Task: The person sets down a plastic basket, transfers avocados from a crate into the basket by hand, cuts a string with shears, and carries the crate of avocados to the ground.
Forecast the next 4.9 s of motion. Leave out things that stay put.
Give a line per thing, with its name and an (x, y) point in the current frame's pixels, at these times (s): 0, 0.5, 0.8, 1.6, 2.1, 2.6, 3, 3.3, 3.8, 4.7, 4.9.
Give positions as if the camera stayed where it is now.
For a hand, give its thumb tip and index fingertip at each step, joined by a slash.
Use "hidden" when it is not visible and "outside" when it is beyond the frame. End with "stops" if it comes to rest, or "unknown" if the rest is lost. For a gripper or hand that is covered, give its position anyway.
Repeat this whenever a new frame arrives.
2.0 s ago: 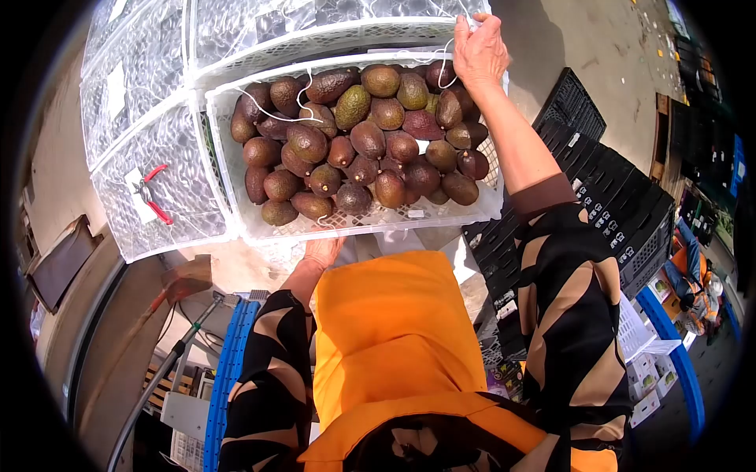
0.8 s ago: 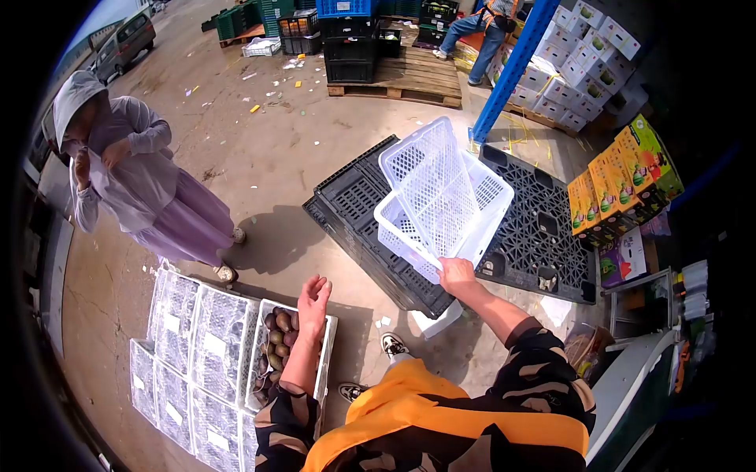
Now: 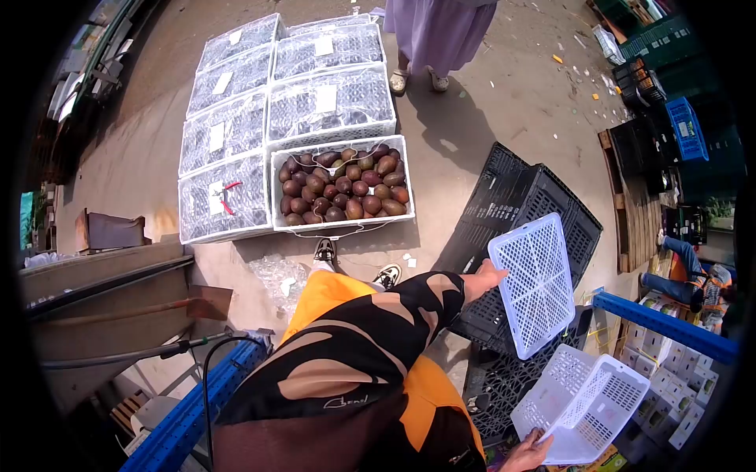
white plastic basket: (579, 407) (286, 131) (239, 127) (234, 138) stops
dark green avocado: hidden hidden hidden (312, 184) (297, 190) (251, 155) (224, 134) stops
dark brown avocado: (285, 172) (285, 172) (285, 172) (286, 177) (274, 186) (221, 149) (263, 105) stops
brown avocado: hidden hidden hidden hidden hidden hidden hidden hidden (295, 190) (217, 144) (217, 144)
olive-brown avocado: hidden hidden hidden hidden hidden hidden (320, 205) (324, 207) (325, 204) (233, 133) (233, 123)
reddish-brown avocado: hidden hidden hidden hidden hidden hidden hidden hidden hidden (253, 125) (232, 123)
left hand: (507, 270)/(491, 262) (283, 182)/(281, 180) (211, 163)/(212, 167) (290, 193)/(291, 179) (257, 175)/(280, 170) (228, 143)/(215, 143) (298, 211)/(291, 194) (303, 219)/(308, 198) (294, 194)/(286, 174) (312, 225)/(310, 209) (308, 224)/(313, 209)
right hand: (537, 431)/(545, 431) (307, 203)/(302, 201) (253, 214)/(250, 205) (305, 187)/(310, 172) (289, 185)/(296, 173) (313, 200)/(322, 187) (320, 212)/(323, 196) (326, 212)/(323, 198) (320, 212)/(320, 195) (237, 121)/(231, 113) (272, 161)/(270, 156)

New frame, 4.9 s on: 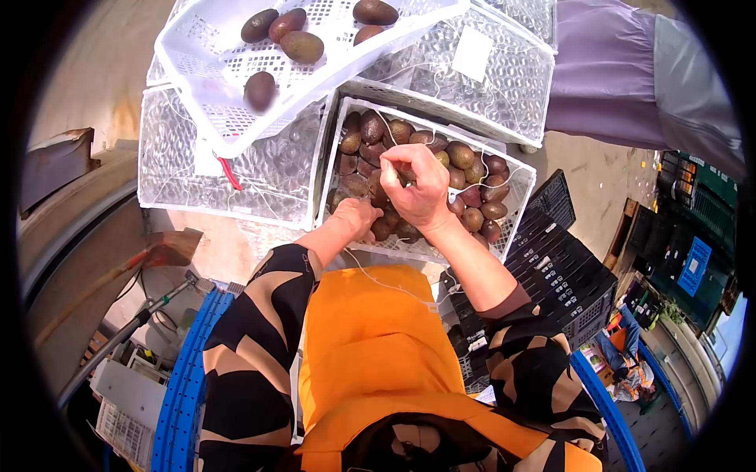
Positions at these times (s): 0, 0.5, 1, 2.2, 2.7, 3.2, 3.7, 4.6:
greenish-brown avocado: hidden (265, 48) (307, 53) stops
long brown avocado: hidden hidden hidden hidden (369, 188) (255, 74) stops
rough brown avocado: hidden hidden hidden hidden (392, 132) (386, 136) (384, 153) hidden
left hand: (372, 240)/(380, 213) (254, 67)/(254, 30) (390, 131)/(366, 116) (363, 191)/(396, 172) (378, 214)/(379, 165) (254, 116)/(256, 74) (326, 235)/(334, 219) (404, 195)/(405, 174)
right hand: (385, 163)/(391, 158) (372, 191)/(395, 165) (372, 192)/(395, 162) (409, 185)/(410, 163) (404, 143)/(375, 131) (386, 156)/(395, 124) (386, 171)/(395, 141) (428, 201)/(451, 190)

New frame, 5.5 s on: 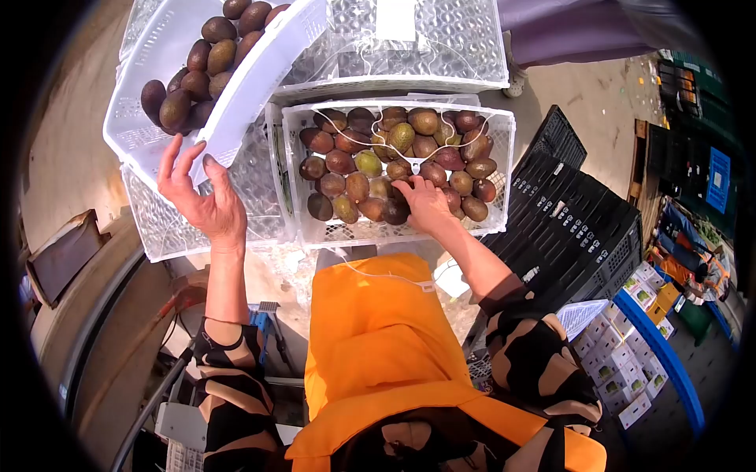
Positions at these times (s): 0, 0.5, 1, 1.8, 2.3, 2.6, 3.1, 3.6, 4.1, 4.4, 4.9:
glossy dark avocado: (396, 211) (336, 199) (176, 130) hidden hidden hidden hidden hidden hidden hidden hidden
brown avocado: hidden (373, 179) (200, 95) (200, 95) hidden hidden hidden hidden hidden hidden hidden
dark green avocado: hidden hidden hidden (144, 181) (151, 115) (151, 115) (151, 115) (151, 115) (151, 115) (151, 115) hidden
round dark avocado: hidden hidden hidden (171, 143) (176, 68) (176, 68) (176, 68) hidden hidden hidden hidden
dark brown avocado: hidden hidden hidden hidden hidden hidden (208, 202) (183, 70) (183, 70) (183, 70) hidden
left hand: (211, 154)/(197, 142) (352, 208)/(318, 173) (350, 185)/(347, 169) (151, 183)/(116, 177) (429, 160)/(406, 141) (417, 152)/(399, 136) (170, 238)/(195, 173) (404, 220)/(403, 195) (429, 180)/(416, 166) (460, 123)/(427, 119) (141, 137)/(125, 117)
right hand: (415, 214)/(401, 186) (355, 195)/(358, 150) (384, 206)/(383, 194) (212, 219)/(212, 151) (415, 198)/(449, 168) (405, 190)/(428, 172) (312, 274)/(305, 233) (450, 221)/(459, 190) (446, 209)/(463, 188) (457, 205)/(468, 193) (445, 208)/(465, 197)

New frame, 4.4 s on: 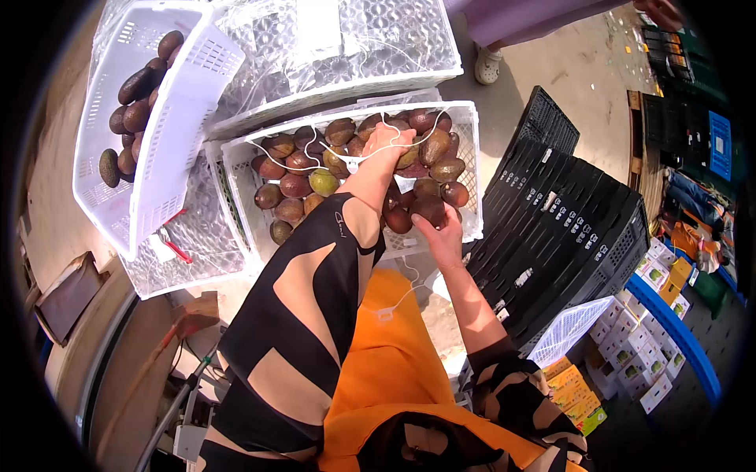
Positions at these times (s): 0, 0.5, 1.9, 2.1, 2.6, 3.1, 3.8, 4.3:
dark brown avocado: hidden hidden (62, 169) (97, 173) (97, 173) hidden hidden hidden
dark purple avocado: hidden hidden (447, 148) (437, 151) (448, 159) (82, 239) hidden hidden
olive-brown avocado: hidden hidden hidden hidden hidden hidden (414, 197) (247, 196)
left hand: (415, 124)/(381, 124) (75, 226)/(68, 204) (63, 174)/(55, 175) (165, 210)/(170, 195) (408, 188)/(399, 172) (76, 258)/(79, 204) (389, 273)/(398, 271) (340, 289)/(334, 268)
right hand: (415, 219)/(432, 202) (406, 222)/(430, 206) (443, 206)/(450, 194) (428, 149)/(446, 127) (446, 160)/(460, 148) (383, 226)/(394, 197) (418, 216)/(421, 179) (237, 222)/(234, 152)

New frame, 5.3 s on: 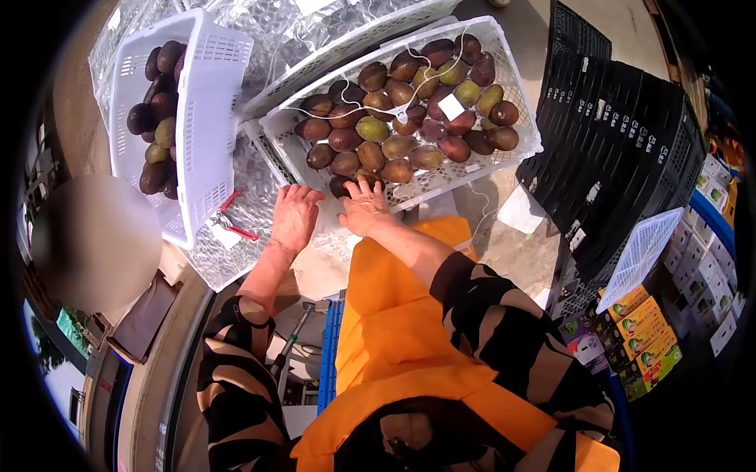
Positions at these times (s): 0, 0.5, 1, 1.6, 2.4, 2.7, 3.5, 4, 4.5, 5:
left hand: (312, 206)/(321, 198) (333, 186)/(349, 160) (355, 162)/(338, 140) (346, 138)/(346, 113) (352, 133)/(361, 106) (412, 131)/(387, 89) (412, 130)/(404, 88) (409, 129)/(408, 71) (441, 107)/(425, 69) (441, 107)/(425, 72)
right hand: (341, 218)/(346, 199) (343, 220)/(346, 200) (353, 190)/(365, 161) (362, 182)/(371, 152) (374, 170)/(391, 135) (373, 168)/(390, 137) (404, 147)/(434, 126) (404, 150)/(433, 126) (402, 143)/(434, 129) (437, 138)/(461, 121)

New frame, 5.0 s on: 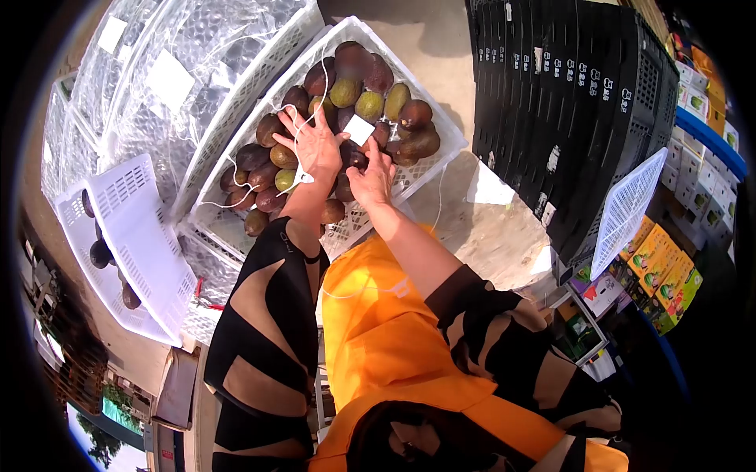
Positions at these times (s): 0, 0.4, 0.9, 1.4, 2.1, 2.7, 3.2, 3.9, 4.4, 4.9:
dark brown avocado: hidden hidden hidden hidden hidden (412, 113) (402, 119) (359, 152) (314, 209) (308, 247)
left hand: (348, 132)/(316, 103) (349, 132)/(317, 104) (347, 134)/(316, 104) (347, 136)/(318, 105) (348, 137)/(319, 105) (346, 135)/(319, 104) (338, 135)/(316, 105) (394, 172)/(384, 146) (291, 227)/(300, 190) (321, 254)/(290, 235)
right hand: (352, 169)/(374, 138) (383, 174)/(388, 152) (383, 160)/(384, 145) (390, 156)/(406, 137) (390, 127)/(372, 109) (341, 102)/(330, 68) (411, 113)/(389, 101) (366, 169)/(343, 138) (312, 209)/(291, 190) (369, 162)/(364, 152)

